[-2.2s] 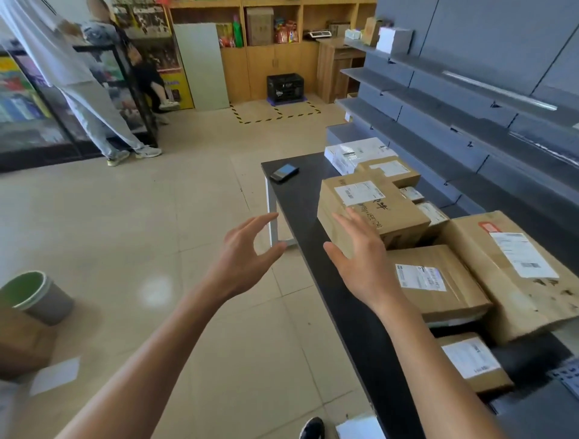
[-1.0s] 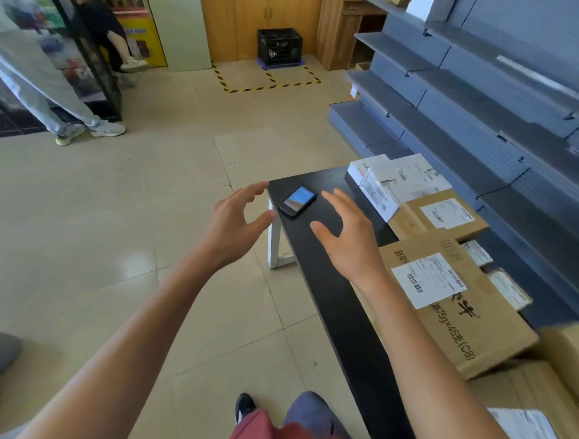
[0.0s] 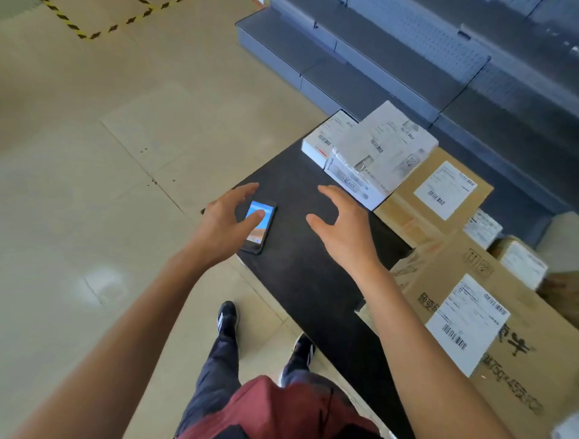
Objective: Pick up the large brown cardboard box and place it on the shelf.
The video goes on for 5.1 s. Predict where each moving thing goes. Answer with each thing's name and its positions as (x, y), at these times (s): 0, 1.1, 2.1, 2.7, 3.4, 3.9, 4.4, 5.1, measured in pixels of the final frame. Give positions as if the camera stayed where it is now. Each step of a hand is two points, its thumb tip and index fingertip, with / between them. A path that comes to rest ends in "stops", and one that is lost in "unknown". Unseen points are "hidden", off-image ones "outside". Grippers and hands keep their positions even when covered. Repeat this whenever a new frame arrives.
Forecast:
black handheld phone scanner: (257, 226) (255, 220) (269, 223) (360, 258) (477, 389) (441, 419) (429, 425) (432, 422)
left hand: (259, 211)/(255, 183) (228, 212)/(231, 198) (229, 214)/(235, 201) (312, 249)/(321, 233) (408, 321)/(431, 303) (408, 320)/(421, 304) stops
right hand: (308, 214)/(319, 184) (235, 233)/(274, 223) (255, 241)/(287, 224) (330, 270)/(387, 261) (433, 389)/(496, 404) (403, 414)/(452, 430) (394, 422)/outside (395, 418)/(445, 437)

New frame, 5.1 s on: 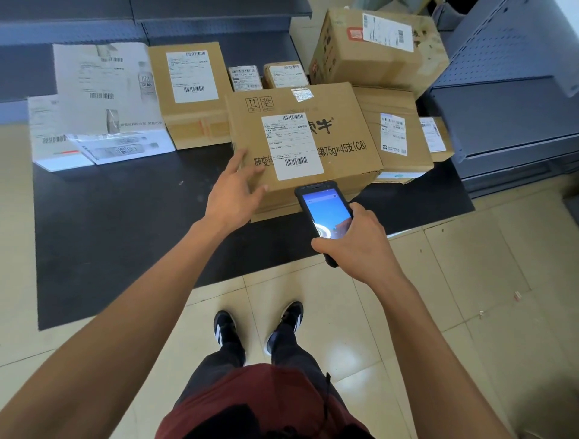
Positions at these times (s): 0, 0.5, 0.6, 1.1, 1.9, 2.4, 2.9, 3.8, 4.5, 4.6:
black handheld phone scanner: (327, 216) (255, 213) (236, 218) (212, 233) (213, 229) (221, 237) stops
large brown cardboard box with black Chinese print: (303, 146) (303, 146) (303, 146) (303, 146) (303, 146) (303, 146) (303, 146) (292, 151) (349, 104) (374, 104)
left hand: (266, 186)/(263, 166) (201, 205)/(200, 187) (185, 213)/(183, 195) (158, 245)/(157, 229) (163, 250)/(164, 235) (205, 219)/(203, 197) (274, 194)/(264, 162) (274, 197)/(268, 161) (299, 158)/(297, 96) (319, 158)/(324, 93)
right hand: (314, 242)/(340, 215) (244, 244)/(273, 203) (226, 248)/(255, 206) (203, 259)/(230, 224) (206, 250)/(231, 223) (257, 220)/(255, 207) (359, 185)/(368, 157) (334, 194)/(348, 158) (381, 177)/(418, 138) (400, 182)/(443, 145)

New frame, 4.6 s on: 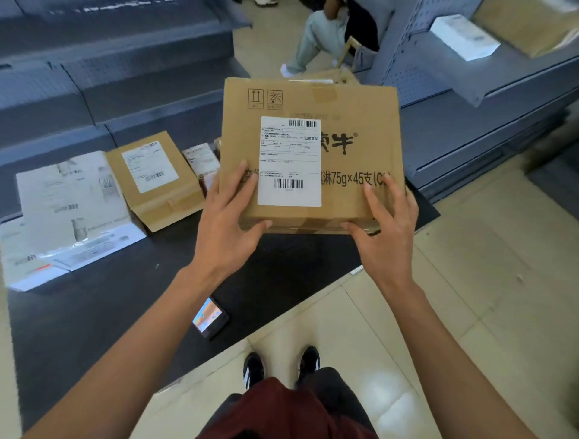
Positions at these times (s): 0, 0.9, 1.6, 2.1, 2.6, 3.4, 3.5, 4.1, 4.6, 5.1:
large brown cardboard box with black Chinese print: (310, 156) outside outside outside outside outside outside outside outside outside
left hand: (267, 223)/(252, 171) (539, 212)/(564, 156) outside outside outside outside outside outside outside outside
right hand: (346, 223)/(369, 184) outside outside outside outside outside outside outside outside outside

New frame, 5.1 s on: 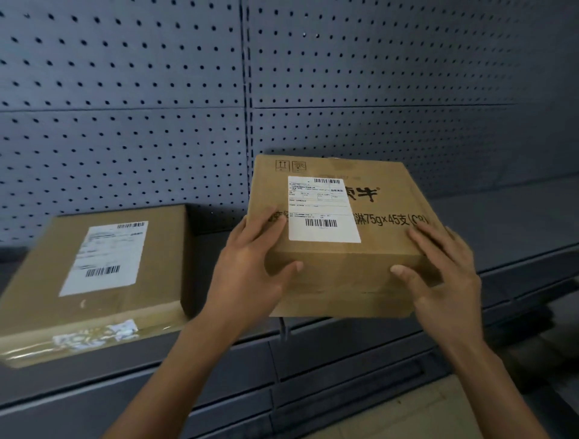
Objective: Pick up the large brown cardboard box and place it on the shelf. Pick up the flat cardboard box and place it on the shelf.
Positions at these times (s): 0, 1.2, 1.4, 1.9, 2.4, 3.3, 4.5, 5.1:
large brown cardboard box with black Chinese print: (344, 228) (359, 208) (361, 210) (366, 217) (366, 217) hidden hidden hidden
left hand: (300, 263)/(279, 213) (318, 240)/(297, 200) (317, 240)/(298, 202) (321, 238)/(293, 214) (184, 337)/(145, 300) unknown
right hand: (396, 266)/(407, 229) (395, 220)/(395, 196) (393, 222)/(394, 197) (397, 227)/(401, 198) (278, 288)/(262, 253) unknown

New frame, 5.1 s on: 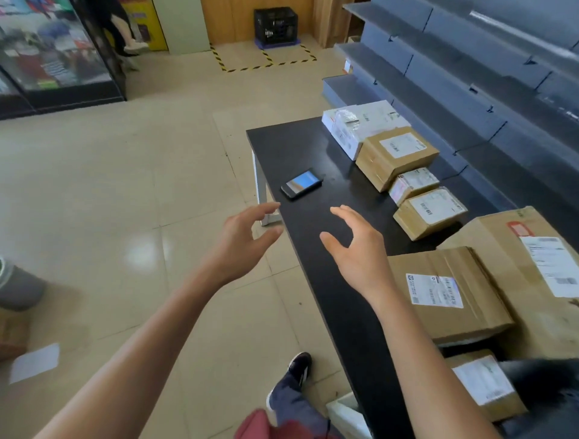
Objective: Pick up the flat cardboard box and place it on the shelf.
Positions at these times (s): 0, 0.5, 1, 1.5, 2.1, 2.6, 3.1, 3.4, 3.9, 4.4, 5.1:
black handheld phone scanner: (301, 184) (301, 184) (301, 184) (302, 183) (300, 184) (301, 183) (339, 191) (380, 222) (426, 293) (409, 306) (397, 297)
left hand: (278, 226)/(278, 204) (286, 180)/(287, 168) (275, 163)/(281, 157) (269, 161)/(274, 158) (269, 163)/(275, 161) (271, 161)/(276, 158) (306, 180)/(314, 176) (350, 211)/(360, 207) (388, 264)/(405, 252) (389, 266)/(410, 258) (390, 267)/(410, 258)
right hand: (324, 233)/(331, 207) (320, 194)/(329, 178) (298, 188)/(316, 182) (286, 181)/(313, 179) (284, 188)/(314, 179) (285, 188)/(314, 183) (319, 194)/(355, 194) (357, 222)/(398, 228) (395, 288)/(438, 304) (384, 291)/(414, 318) (374, 284)/(401, 309)

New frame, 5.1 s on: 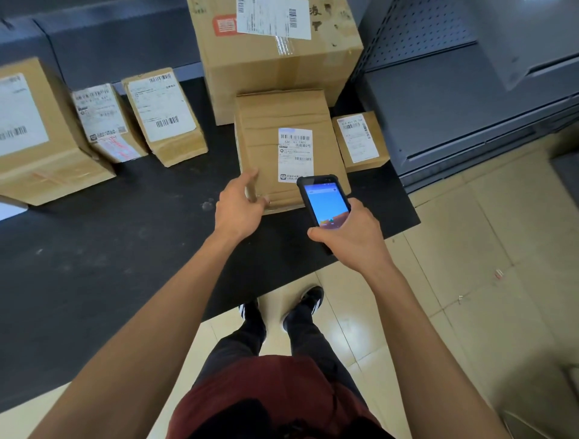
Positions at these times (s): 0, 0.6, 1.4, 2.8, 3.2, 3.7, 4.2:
black handheld phone scanner: (327, 207) (327, 207) (235, 223) (234, 246) stops
flat brown cardboard box with white label: (289, 149) (289, 149) (289, 149) (289, 149) (287, 150) (287, 147) (298, 161)
left hand: (266, 197)/(252, 169) (267, 198)/(254, 169) (182, 221)/(168, 199) (223, 217)/(215, 190) (276, 203)/(256, 155) (293, 209)/(273, 155) (292, 222)/(277, 164)
right hand: (311, 231)/(340, 206) (312, 231)/(340, 208) (226, 251)/(253, 209) (276, 235)/(277, 220) (327, 205)/(335, 178) (317, 199)/(338, 154) (322, 219)/(353, 177)

